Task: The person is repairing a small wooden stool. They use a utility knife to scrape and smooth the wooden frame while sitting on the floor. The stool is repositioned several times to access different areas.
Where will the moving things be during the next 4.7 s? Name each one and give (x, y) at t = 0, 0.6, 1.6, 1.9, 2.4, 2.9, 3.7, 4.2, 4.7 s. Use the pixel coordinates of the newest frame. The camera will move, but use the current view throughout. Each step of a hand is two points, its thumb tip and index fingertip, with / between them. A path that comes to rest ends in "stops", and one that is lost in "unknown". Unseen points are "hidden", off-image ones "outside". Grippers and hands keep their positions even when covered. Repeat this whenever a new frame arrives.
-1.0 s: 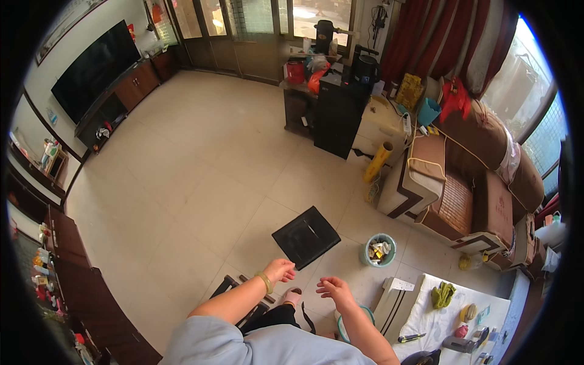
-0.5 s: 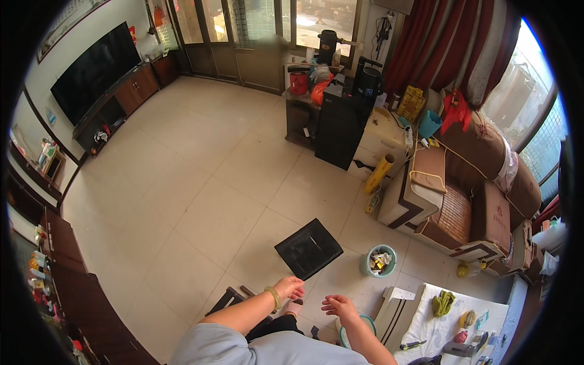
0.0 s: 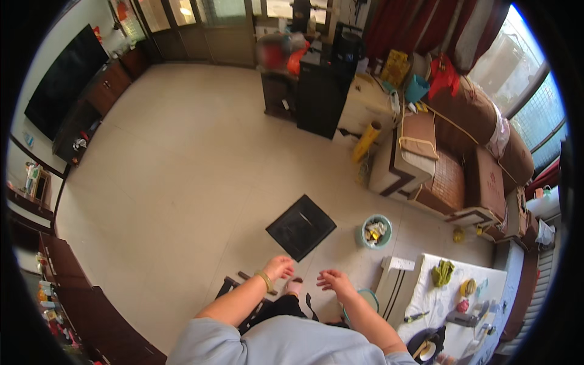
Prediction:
folding wooden stool with black seat: (301, 227) (301, 227) (304, 224) (306, 231) (306, 233) (306, 232) (246, 196) (180, 155) (135, 110)
left hand: (292, 260)/(292, 262) (280, 259)/(280, 261) (287, 220)/(281, 217) (287, 222)/(280, 216) (288, 223)/(281, 217) (300, 234)/(293, 233) (229, 180)/(244, 181) (172, 159)/(183, 154) (126, 112)/(136, 111)
right hand: (324, 273)/(320, 273) (329, 263)/(326, 266) (325, 242)/(329, 244) (321, 242)/(323, 246) (323, 240)/(322, 243) (312, 230)/(313, 232) (252, 208)/(258, 199) (195, 168)/(192, 158) (147, 90)/(146, 89)

